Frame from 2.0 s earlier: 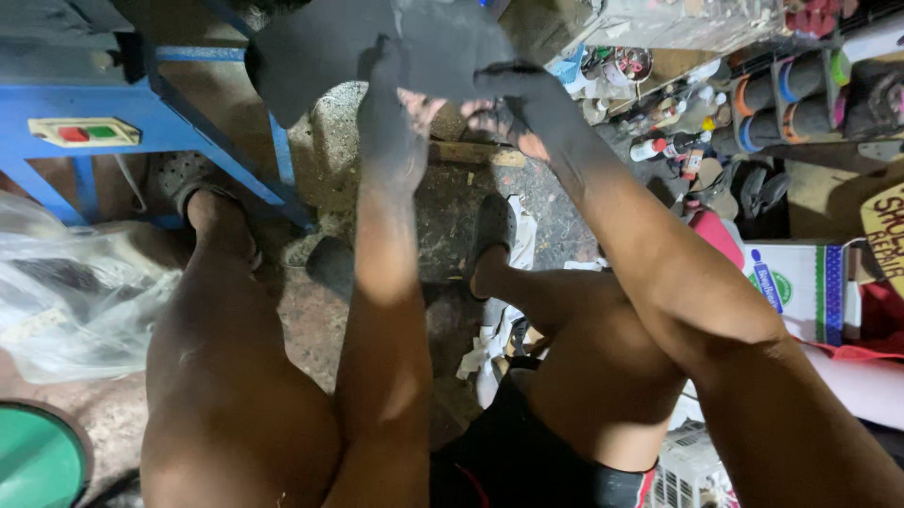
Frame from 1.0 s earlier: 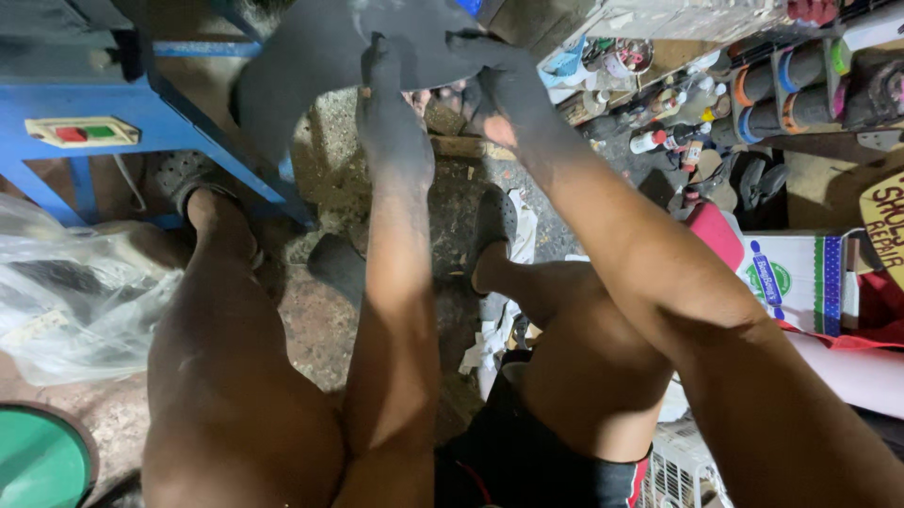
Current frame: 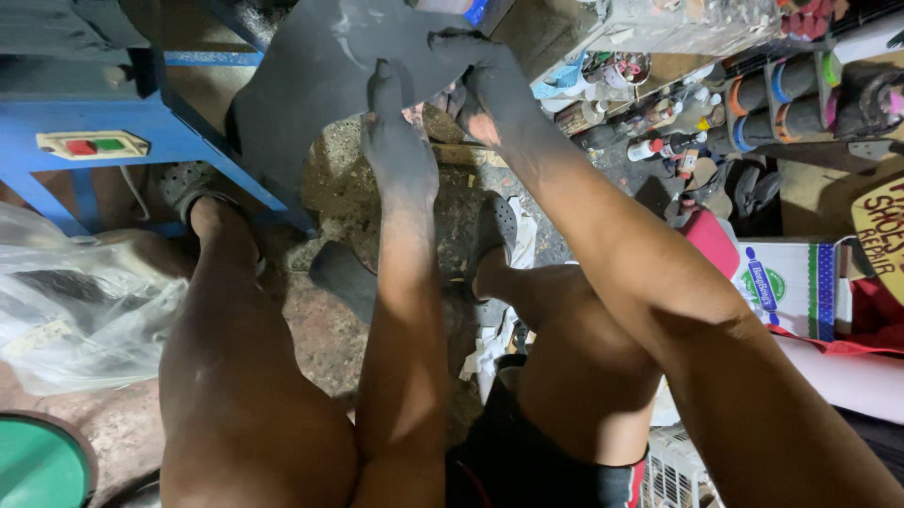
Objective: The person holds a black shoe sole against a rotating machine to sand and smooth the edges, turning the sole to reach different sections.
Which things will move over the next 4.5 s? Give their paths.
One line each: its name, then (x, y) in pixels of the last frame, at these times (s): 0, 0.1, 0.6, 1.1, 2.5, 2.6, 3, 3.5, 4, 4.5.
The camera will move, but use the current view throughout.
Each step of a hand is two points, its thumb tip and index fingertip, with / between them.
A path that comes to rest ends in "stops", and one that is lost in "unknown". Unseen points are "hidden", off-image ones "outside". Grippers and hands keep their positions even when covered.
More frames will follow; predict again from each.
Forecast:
black rubber shoe sole sheet: (353, 54) (349, 54) (348, 59) (354, 58) (398, 33) (398, 36) (387, 40) (385, 39) (399, 44) (408, 45)
left hand: (411, 109)/(384, 63) (410, 107)/(385, 62) (376, 80)/(385, 57) (397, 87)/(396, 75) (372, 49)/(379, 29) (371, 52)/(375, 29) (383, 74)/(385, 55) (360, 58)/(368, 36) (377, 68)/(382, 47) (352, 28)/(387, 22)
right hand: (447, 45)/(438, 35) (448, 47)/(438, 38) (441, 40)/(435, 31) (456, 49)/(449, 38) (453, 39)/(445, 30) (456, 43)/(450, 37) (460, 66)/(452, 53) (452, 38)/(440, 30) (456, 59)/(447, 51) (456, 47)/(442, 42)

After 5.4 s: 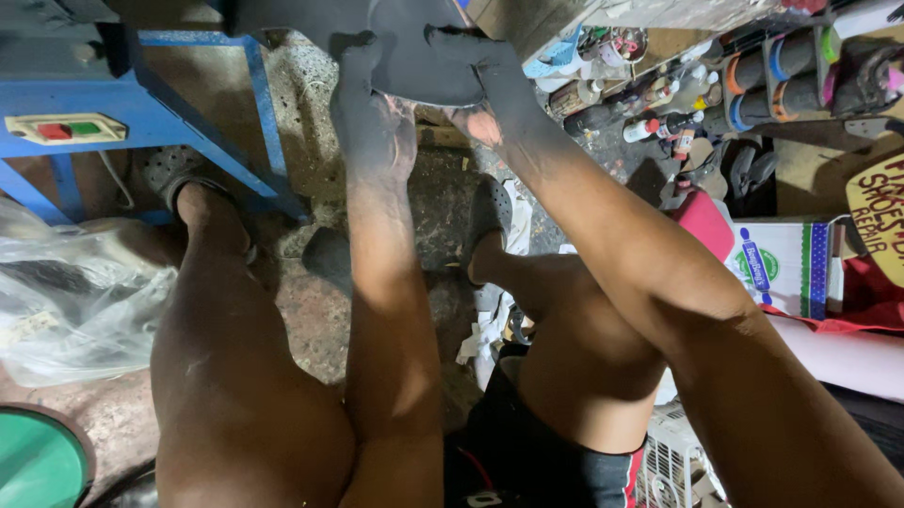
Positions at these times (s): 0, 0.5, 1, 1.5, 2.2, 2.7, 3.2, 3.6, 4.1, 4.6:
black rubber shoe sole sheet: (395, 25) (393, 22) (388, 23) (411, 22) (398, 34) (399, 43) (407, 45) (403, 49) (409, 42) (398, 47)
left hand: (371, 50)/(383, 28) (369, 33)/(386, 15) (372, 45)/(387, 25) outside (345, 27)/(358, 2) (345, 36)/(367, 6) (361, 30)/(387, 27) (355, 35)/(377, 12) (371, 26)/(389, 4) (363, 52)/(385, 33)
right hand: (449, 42)/(438, 20) (444, 30)/(430, 18) (449, 49)/(433, 33) (451, 15)/(436, 9) (442, 26)/(424, 11) (446, 41)/(432, 21) (442, 35)/(424, 21) (439, 39)/(424, 29) (447, 31)/(425, 20) (437, 42)/(430, 18)

